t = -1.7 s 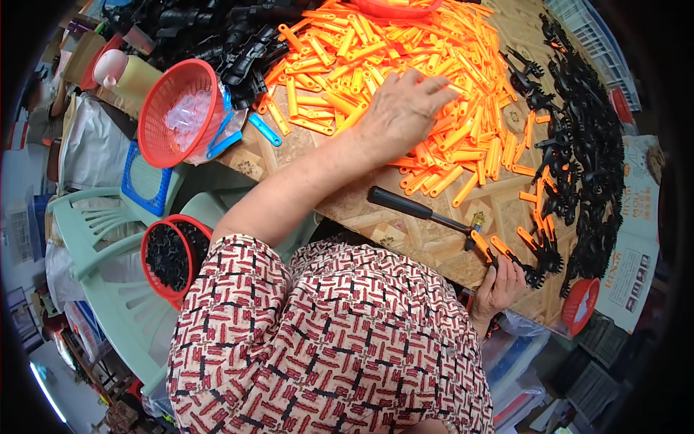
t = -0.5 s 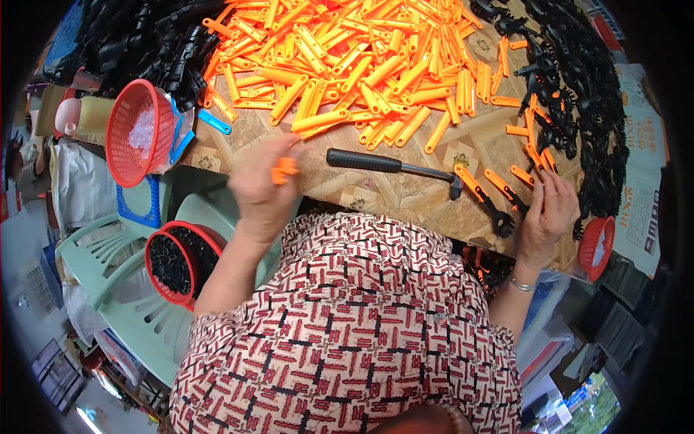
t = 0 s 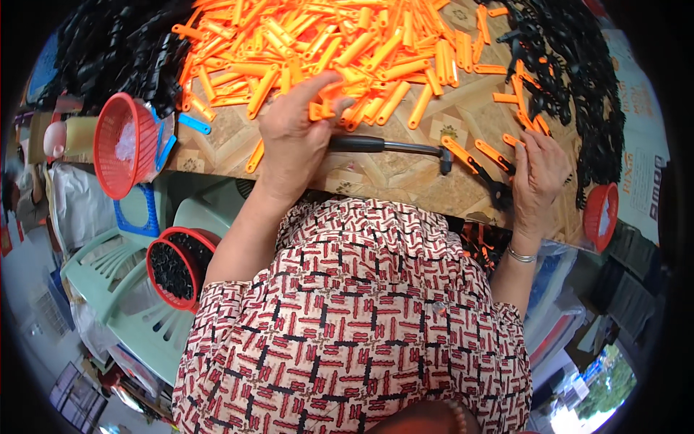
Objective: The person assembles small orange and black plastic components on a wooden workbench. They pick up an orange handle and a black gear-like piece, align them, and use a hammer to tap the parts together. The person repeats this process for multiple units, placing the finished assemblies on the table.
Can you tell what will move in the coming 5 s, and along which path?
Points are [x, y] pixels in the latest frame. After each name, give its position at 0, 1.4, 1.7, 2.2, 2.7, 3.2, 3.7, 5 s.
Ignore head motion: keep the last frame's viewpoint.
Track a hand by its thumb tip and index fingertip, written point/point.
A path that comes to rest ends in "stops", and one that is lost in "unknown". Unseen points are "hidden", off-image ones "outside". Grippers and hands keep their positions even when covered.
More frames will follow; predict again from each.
bunch of orange handle pieces: [323, 109] [400, 179] [407, 174] [279, 180] [292, 125] [400, 189] [411, 201] [327, 69]
black slotted spoon head: hidden hidden hidden [569, 102] [436, 188] [421, 186] [415, 199] [496, 171]
left hand: [341, 99]/[332, 80] [410, 172]/[420, 157] [412, 169]/[426, 151] [283, 169]/[278, 153] [313, 120]/[311, 101] [405, 189]/[420, 178] [411, 203]/[428, 192] [342, 68]/[348, 51]
right hand: [521, 146]/[526, 134] [566, 101]/[567, 97] [555, 117]/[548, 106] [569, 122]/[572, 113] [441, 209]/[437, 193] [446, 201]/[438, 199] [443, 213]/[440, 209] [512, 187]/[518, 172]

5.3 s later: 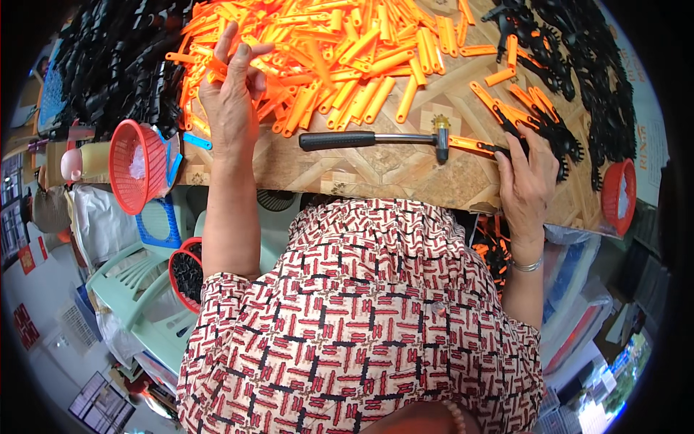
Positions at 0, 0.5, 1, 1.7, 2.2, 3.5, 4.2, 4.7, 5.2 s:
bunch of orange handle pieces: [217, 73] [398, 143] [414, 148] [399, 134] [406, 147] [389, 93] [399, 116] [434, 148] [434, 164]
black slotted spoon head: [494, 150] [519, 149] stops
black toothed utensil head: hidden hidden [533, 43] [460, 99] [440, 160] [543, 148] hidden hidden hidden
black spoon head: hidden hidden hidden hidden hidden hidden [490, 48] [450, 151] [439, 167]
left hand: [247, 47]/[243, 29] [403, 151]/[405, 141] [421, 154]/[425, 150] [404, 138]/[412, 124] [407, 153]/[424, 139] [398, 110]/[402, 95] [392, 129]/[396, 108] [420, 152]/[433, 136] [416, 164]/[430, 157]
right hand: [504, 156]/[512, 133] [513, 130]/[518, 116] [539, 60]/[537, 49] [462, 107]/[453, 99] [444, 162]/[429, 156] [550, 114]/[553, 101] [487, 54]/[484, 58] [449, 156]/[445, 168] [440, 174]/[433, 181]

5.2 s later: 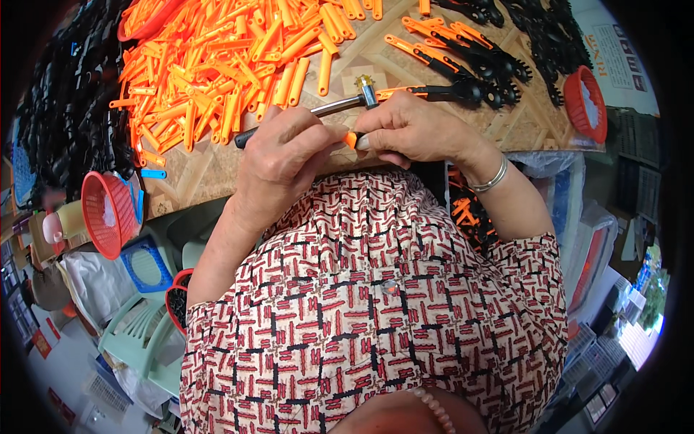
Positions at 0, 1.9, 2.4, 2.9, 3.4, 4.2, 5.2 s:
small hammer with black grip: [314, 113] [314, 113] [314, 113] [323, 107] [371, 110] [286, 95] [305, 77]
black slotted spoon head: [442, 93] [442, 93] [442, 93] [442, 93] [442, 93] [442, 93] [420, 66]
black spoon head: [361, 139] [412, 158] [413, 158] [421, 168] [425, 160] hidden hidden
orange handle cover: hidden [401, 148] [402, 148] [399, 129] [403, 120] hidden hidden
orange handle cover: hidden [303, 85] [303, 85] [323, 81] [346, 90] [346, 90] [342, 77]
left hand: [330, 145]/[340, 133] [396, 147]/[399, 137] [391, 148]/[398, 137] [314, 111]/[310, 98] [344, 130]/[371, 103] [292, 110]/[278, 91] [323, 85]/[319, 83]
right hand: [362, 146]/[359, 156] [409, 163]/[419, 169] [407, 157]/[411, 174] [411, 150]/[411, 168] [414, 138]/[410, 156] [509, 143]/[515, 138] [418, 71]/[420, 66]

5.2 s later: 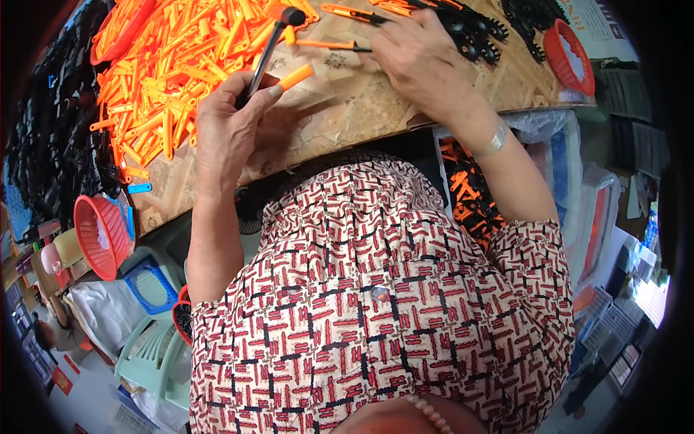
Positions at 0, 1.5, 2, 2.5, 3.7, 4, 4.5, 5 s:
small hammer with black grip: [253, 87] [350, 96] [323, 112] [316, 111] [254, 61] [251, 66] [275, 45] [278, 40]
black slotted spoon head: [367, 50] [386, 119] [402, 129] [402, 131] hidden hidden hidden hidden
black toothed utensil head: hidden [361, 32] [361, 32] [361, 32] [369, 52] [388, 115] [389, 128] [392, 127]
orange handle cover: [291, 79] [368, 113] [372, 107] [370, 105] hidden hidden hidden hidden
orange handle cover: hidden hidden hidden hidden hidden [273, 52] [280, 58] [287, 64]
left hand: [276, 90]/[273, 88] [355, 104]/[349, 91] [313, 132]/[321, 100] [301, 132]/[314, 105] [267, 63]/[249, 69] [262, 70]/[243, 69] [277, 53]/[265, 43] [290, 53]/[293, 38]
right hand: [379, 52]/[380, 46] [379, 115]/[395, 140] [391, 118]/[401, 150] [389, 119]/[397, 147] [383, 60]/[388, 50] [406, 122]/[412, 112] [391, 134]/[392, 133] [391, 131]/[390, 134]

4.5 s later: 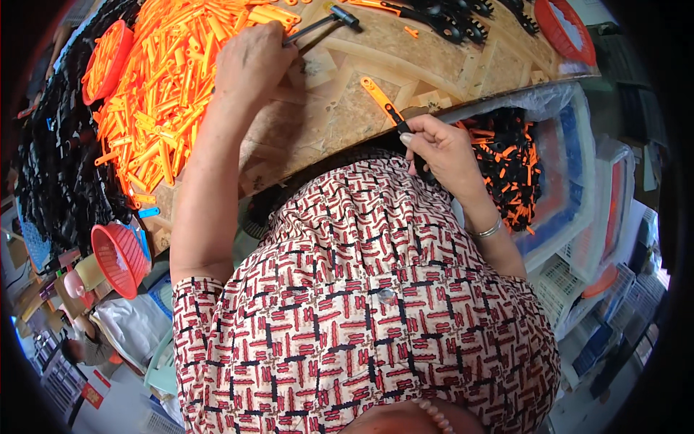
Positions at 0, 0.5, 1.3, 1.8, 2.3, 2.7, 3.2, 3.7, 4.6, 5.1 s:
small hammer with black grip: [288, 41] [293, 37] [364, 72] [347, 88] [341, 100] [342, 116] [258, 81] [227, 93] [248, 57] [282, 61]
black toothed utensil head: [403, 130] [408, 129] [415, 134] [423, 140] [423, 140] [425, 142] hidden hidden hidden hidden
black pasta server with orange handle: [403, 12] [403, 12] [403, 12] [403, 12] [403, 12] [403, 12] [403, 12] [390, 21] [388, 122] [388, 124]
orange handle cover: [293, 54] [300, 61] [387, 102] [385, 101] [388, 103] [393, 111] hidden hidden hidden hidden
left hand: [290, 50]/[278, 39] [304, 50]/[307, 36] [385, 85]/[372, 81] [346, 109]/[351, 79] [320, 126]/[339, 93] [317, 144]/[338, 116] [271, 92]/[253, 65] [235, 98]/[224, 90] [276, 52]/[266, 47] [296, 73]/[284, 53]
right hand: [401, 137]/[401, 136] [401, 134]/[400, 137] [400, 128]/[396, 138] [402, 121]/[401, 144] [401, 123]/[402, 144] [405, 128]/[405, 147] [459, 39]/[467, 38] [399, 31]/[403, 19] [390, 136]/[398, 136] [385, 136]/[395, 136]

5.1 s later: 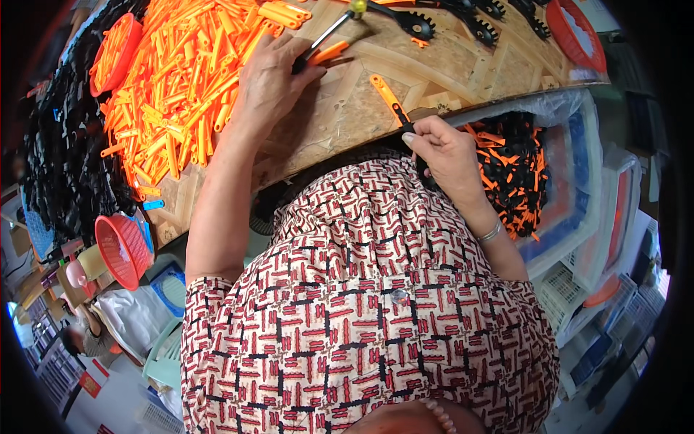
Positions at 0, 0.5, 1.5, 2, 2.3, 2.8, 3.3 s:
small hammer with black grip: [307, 54] [297, 54] [401, 87] [383, 61] [373, 92] [383, 97] [287, 78]
black pasta server with orange handle: [408, 126] [419, 123] [423, 129] [426, 131] [429, 131] [430, 129] [482, 153]
orange handle cover: [329, 52] [335, 50] [412, 115] [406, 100] [412, 100] [413, 97] [456, 127]
left hand: [319, 68]/[309, 46] [323, 67]/[315, 59] [409, 103]/[398, 88] [393, 86]/[384, 68] [344, 123]/[361, 93] [357, 120]/[386, 96] [305, 89]/[291, 52]
right hand: [404, 137]/[413, 138] [419, 127]/[421, 131] [421, 131]/[418, 142] [421, 119]/[417, 144] [424, 117]/[420, 137] [424, 119]/[416, 133] [477, 152]/[473, 164]

